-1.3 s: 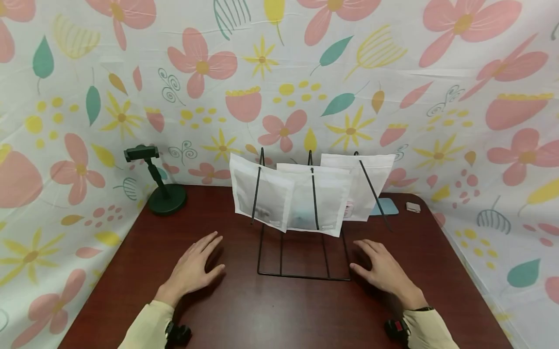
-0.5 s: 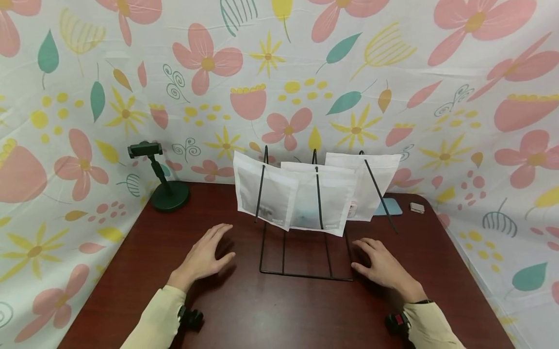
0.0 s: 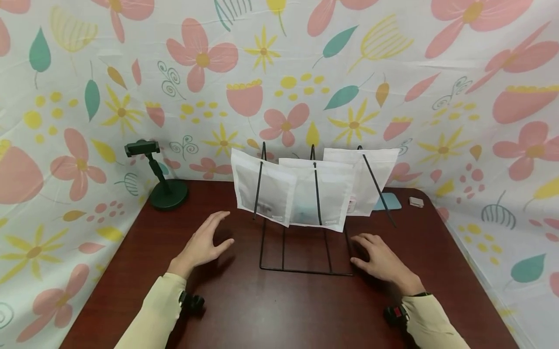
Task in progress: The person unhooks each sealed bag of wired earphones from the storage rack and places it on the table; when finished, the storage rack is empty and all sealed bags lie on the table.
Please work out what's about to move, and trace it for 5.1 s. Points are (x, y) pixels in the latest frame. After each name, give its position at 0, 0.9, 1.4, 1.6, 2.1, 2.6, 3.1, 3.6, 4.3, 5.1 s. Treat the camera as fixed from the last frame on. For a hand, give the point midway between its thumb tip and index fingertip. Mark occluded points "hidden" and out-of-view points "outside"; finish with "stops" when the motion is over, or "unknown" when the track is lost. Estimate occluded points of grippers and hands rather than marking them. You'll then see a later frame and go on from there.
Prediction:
left hand: (240, 227) (240, 215) (244, 209) (243, 205) (245, 201) (247, 197) (251, 192) stops

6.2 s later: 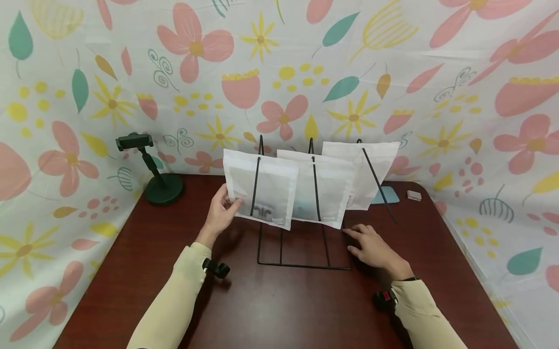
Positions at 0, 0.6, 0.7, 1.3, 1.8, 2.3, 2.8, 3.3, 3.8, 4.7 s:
white sealed bag of wired earphones: (260, 190) (259, 195) (259, 196) (259, 200) (260, 205) (259, 208) (260, 211) (260, 214) (260, 216) (257, 219)
left hand: (250, 194) (250, 200) (249, 201) (249, 206) (249, 214) (249, 216) (249, 219) (249, 221) (248, 222) (245, 226)

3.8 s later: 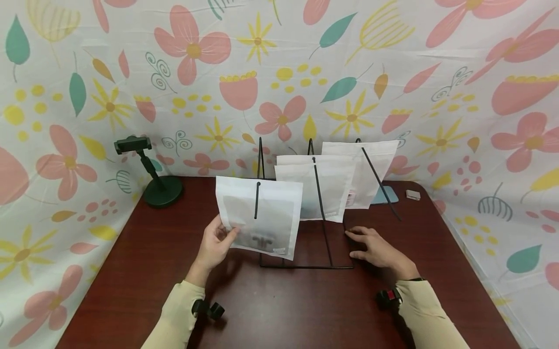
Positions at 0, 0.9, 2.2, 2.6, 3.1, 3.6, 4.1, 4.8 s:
white sealed bag of wired earphones: (259, 217) (257, 221) (255, 231) (254, 235) (255, 238) (254, 243) (254, 248) (249, 252)
left hand: (248, 223) (244, 228) (243, 238) (242, 243) (242, 246) (241, 250) (242, 254) (237, 258)

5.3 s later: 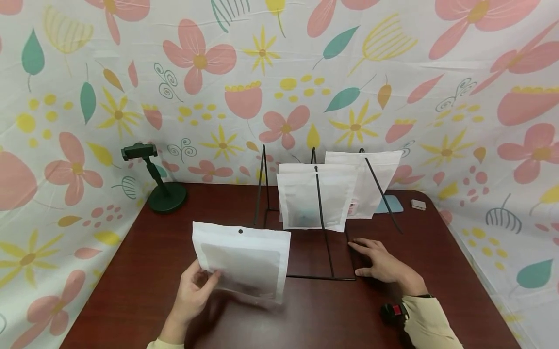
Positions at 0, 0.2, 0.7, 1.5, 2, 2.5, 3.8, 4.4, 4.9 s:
white sealed bag of wired earphones: (241, 262) (237, 262) (220, 260) (211, 255) (216, 250) (222, 249) (233, 240) stops
left hand: (230, 267) (225, 267) (210, 265) (200, 260) (204, 256) (208, 254) (220, 244) stops

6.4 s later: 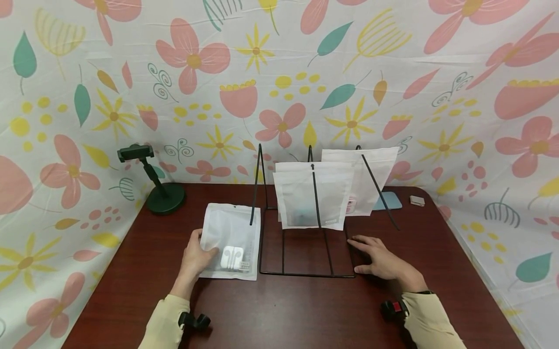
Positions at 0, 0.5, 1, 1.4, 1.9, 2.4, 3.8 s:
left hand: (219, 240) (218, 240) (219, 239) (219, 240) (220, 240) (220, 241) (243, 235)

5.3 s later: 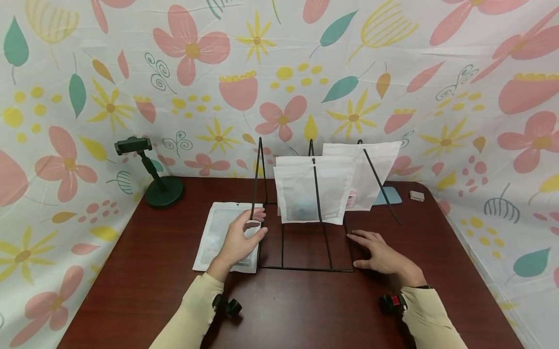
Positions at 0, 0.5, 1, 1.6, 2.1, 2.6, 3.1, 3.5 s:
left hand: (275, 219) (282, 214) (285, 211) (286, 206) (287, 202) (292, 199) (294, 198) (297, 199)

